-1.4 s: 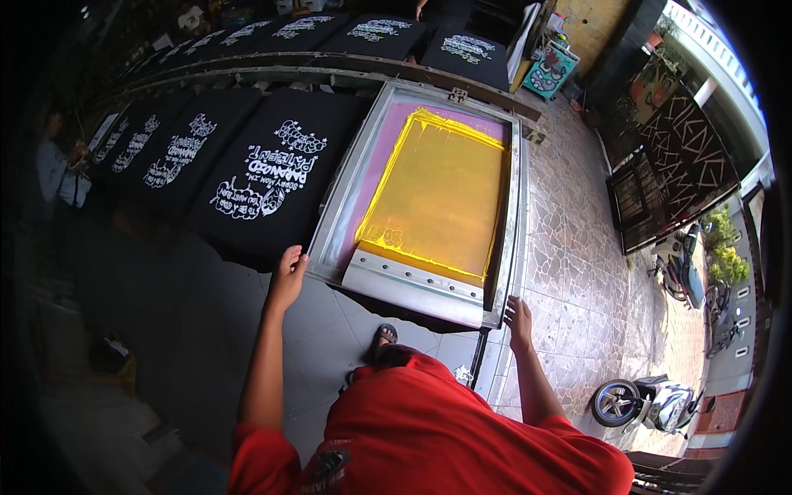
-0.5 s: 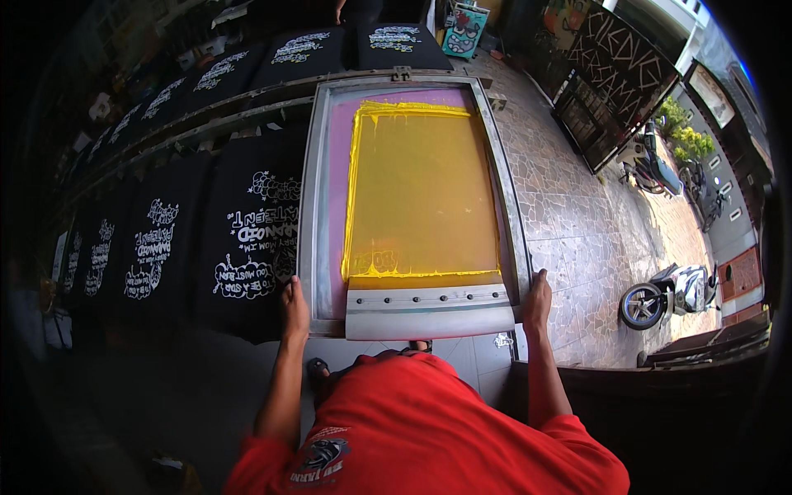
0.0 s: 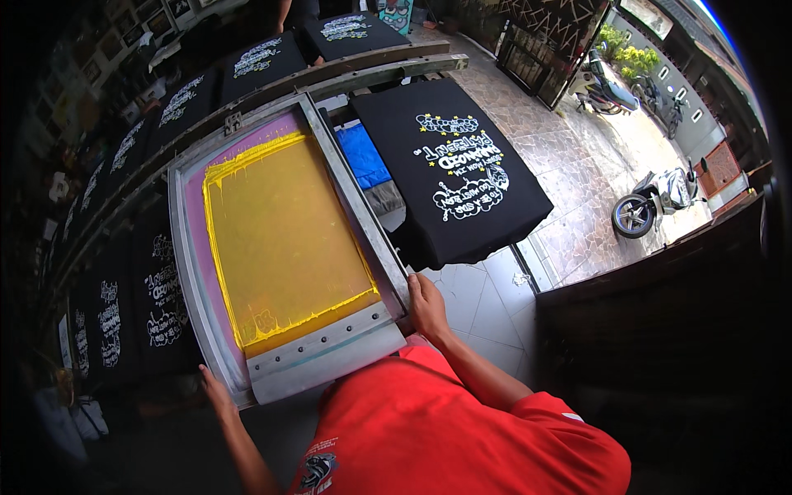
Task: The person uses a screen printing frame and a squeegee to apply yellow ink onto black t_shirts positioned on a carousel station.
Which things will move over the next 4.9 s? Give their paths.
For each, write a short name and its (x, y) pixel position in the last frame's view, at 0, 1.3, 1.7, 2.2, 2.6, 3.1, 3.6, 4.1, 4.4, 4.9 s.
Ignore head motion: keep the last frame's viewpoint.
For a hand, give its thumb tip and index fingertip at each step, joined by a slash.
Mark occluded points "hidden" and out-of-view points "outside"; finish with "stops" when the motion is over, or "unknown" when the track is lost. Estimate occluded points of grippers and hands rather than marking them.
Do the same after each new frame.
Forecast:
aluminium screen printing frame with yellow ink: (285, 241) (287, 233) (290, 232) (290, 233) (286, 229) (282, 227) (280, 225) (278, 220) (283, 222) (292, 220)
metal-handled squeegee: (325, 350) (322, 319) stops
left hand: (199, 364)/(209, 363) (220, 326)/(230, 328) (227, 328)/(237, 329) (228, 335)/(238, 336) (232, 343)/(239, 346) (233, 342)/(241, 347) (236, 344)/(246, 353) (234, 346)/(243, 352) (233, 349)/(242, 353) (231, 356)/(237, 354)
right hand: (414, 275)/(411, 283) (423, 247)/(415, 267) (421, 250)/(413, 267) (423, 259)/(415, 267) (424, 259)/(415, 266) (429, 261)/(419, 272) (432, 263)/(428, 274) (433, 265)/(422, 276) (429, 265)/(421, 275) (424, 272)/(417, 277)

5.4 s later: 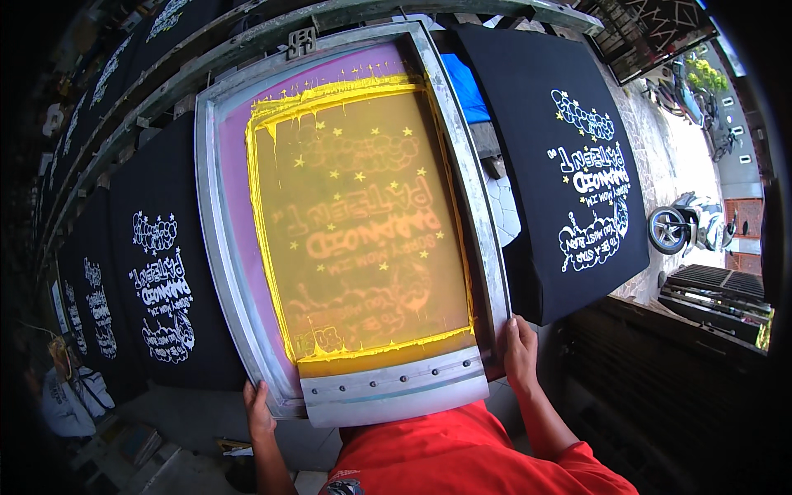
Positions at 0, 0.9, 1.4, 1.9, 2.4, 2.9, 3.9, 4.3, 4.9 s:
aluminium screen printing frame with yellow ink: (351, 223) (346, 227) (344, 225) (347, 227) (351, 241) (355, 235) (350, 227) stops
metal-handled squeegee: (394, 385) (394, 385) (394, 385) (394, 385) (394, 385) (394, 385) (382, 368) (384, 360) (326, 79)
left hand: (263, 382)/(260, 365) (272, 378)/(268, 366) (275, 377)/(272, 367) (275, 378)/(270, 367) (267, 370)/(264, 356) (260, 363)/(257, 347) (318, 398)/(310, 381) (317, 389)/(312, 370) (261, 110)/(260, 89)
right hand: (513, 319)/(497, 323) (518, 312)/(509, 331) (522, 312)/(513, 331) (522, 314)/(514, 331) (517, 305)/(507, 324) (521, 299)/(508, 294) (474, 375)/(465, 355) (470, 357)/(463, 342) (402, 70)/(398, 55)

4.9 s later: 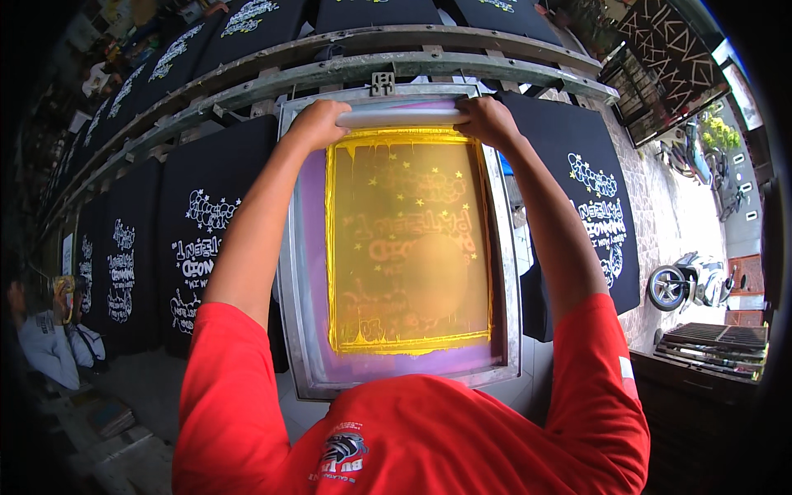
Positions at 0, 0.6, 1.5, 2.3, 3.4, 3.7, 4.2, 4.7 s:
metal-handled squeegee: (401, 120) (412, 247) (413, 352) (406, 172) (414, 350) (413, 360) (411, 287) (404, 145)
left hand: (345, 132)/(347, 114) (346, 267)/(351, 246) (347, 365)/(356, 347) (346, 183)/(351, 170) (346, 358)/(356, 345) (347, 371)/(356, 356) (345, 293)/(354, 280) (349, 154)/(349, 139)
right hand: (460, 125)/(459, 112) (476, 251)/(478, 239) (479, 352)/(477, 342) (464, 173)/(467, 164) (476, 350)/(475, 339) (482, 357)/(481, 350) (479, 286)/(476, 272) (462, 149)/(463, 132)

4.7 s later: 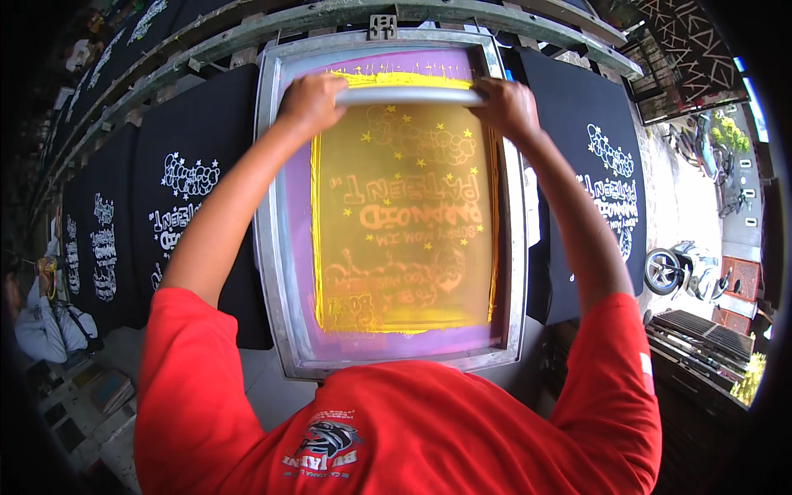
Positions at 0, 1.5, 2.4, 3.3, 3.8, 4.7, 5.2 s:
aluminium screen printing frame with yellow ink: (394, 208) (394, 208) (399, 207) (200, 230) stops
metal-handled squeegee: (406, 95) (411, 370) (415, 352) (214, 367) (202, 352) (197, 344) (196, 342)
left hand: (341, 104)/(342, 87) (345, 350)/(354, 337) (275, 306)/(282, 312) (138, 318)/(147, 307) (147, 307)/(153, 302) (147, 302)/(155, 309) (147, 300)/(155, 302)
right hand: (474, 105)/(476, 87) (479, 342)/(477, 332) (524, 302)/(514, 301) (305, 346)/(316, 336) (295, 335)/(303, 328) (297, 323)/(310, 317) (297, 320)/(308, 316)

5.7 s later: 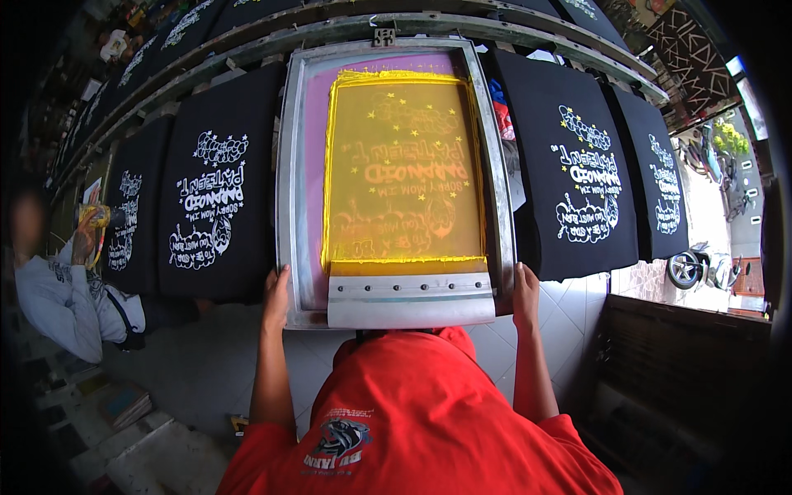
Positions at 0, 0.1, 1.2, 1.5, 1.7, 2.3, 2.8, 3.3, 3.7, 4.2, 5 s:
metal-handled squeegee: (411, 297) (411, 297) (411, 297) (411, 297) (411, 297) (411, 297) (411, 297) (411, 297) (411, 297) (411, 297) (413, 280)
left hand: (283, 265)/(289, 266) (280, 275)/(288, 272) (284, 288)/(289, 285) (282, 285)/(287, 283) (281, 285)/(286, 282) (279, 287)/(283, 282) (281, 288)/(286, 284) (282, 290)/(285, 283) (282, 289)/(286, 283) (288, 289)/(267, 270) (356, 306)/(354, 279)
right hand: (520, 264)/(508, 267) (518, 269)/(508, 268) (523, 274)/(512, 282) (523, 272)/(513, 281) (522, 273)/(512, 280) (521, 274)/(510, 277) (522, 275)/(511, 282) (522, 277)/(510, 281) (522, 276)/(510, 279) (522, 285)/(528, 271) (481, 299)/(481, 277)

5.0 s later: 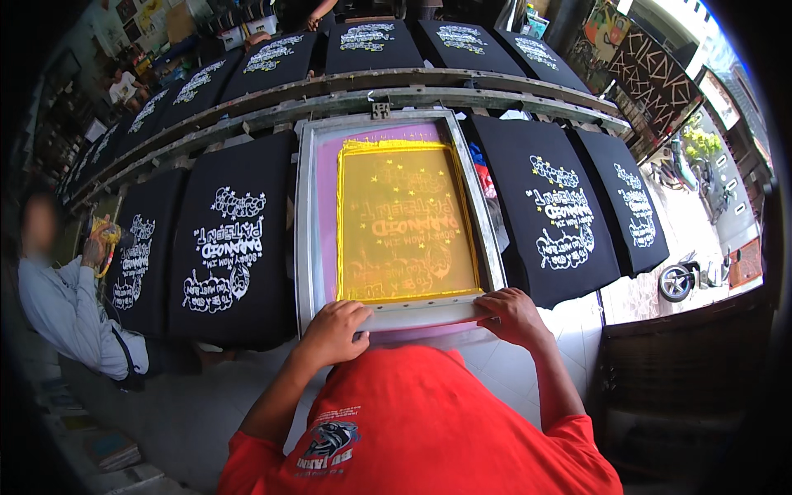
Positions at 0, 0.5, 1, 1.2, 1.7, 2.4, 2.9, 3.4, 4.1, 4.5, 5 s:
metal-handled squeegee: (421, 312) (419, 290) (398, 132) (397, 133) (399, 151) (411, 292) (413, 306) (403, 214) (411, 226) (412, 325) (407, 244)
left hand: (372, 338)/(369, 314) (359, 302)/(361, 284) (353, 142)/(354, 128) (355, 143)/(356, 129) (356, 159)/(356, 146) (353, 301)/(357, 285) (349, 322)/(359, 301) (347, 224)/(359, 207) (347, 241)/(352, 223) (349, 339)/(362, 319) (348, 251)/(360, 239)
right hand: (481, 323)/(479, 304) (481, 286)/(484, 280) (445, 139)/(443, 127) (442, 137)/(441, 127) (444, 155)/(446, 145) (474, 287)/(474, 278) (474, 308)/(472, 297) (456, 214)/(454, 205) (473, 224)/(473, 216) (477, 322)/(471, 310) (464, 244)/(459, 232)

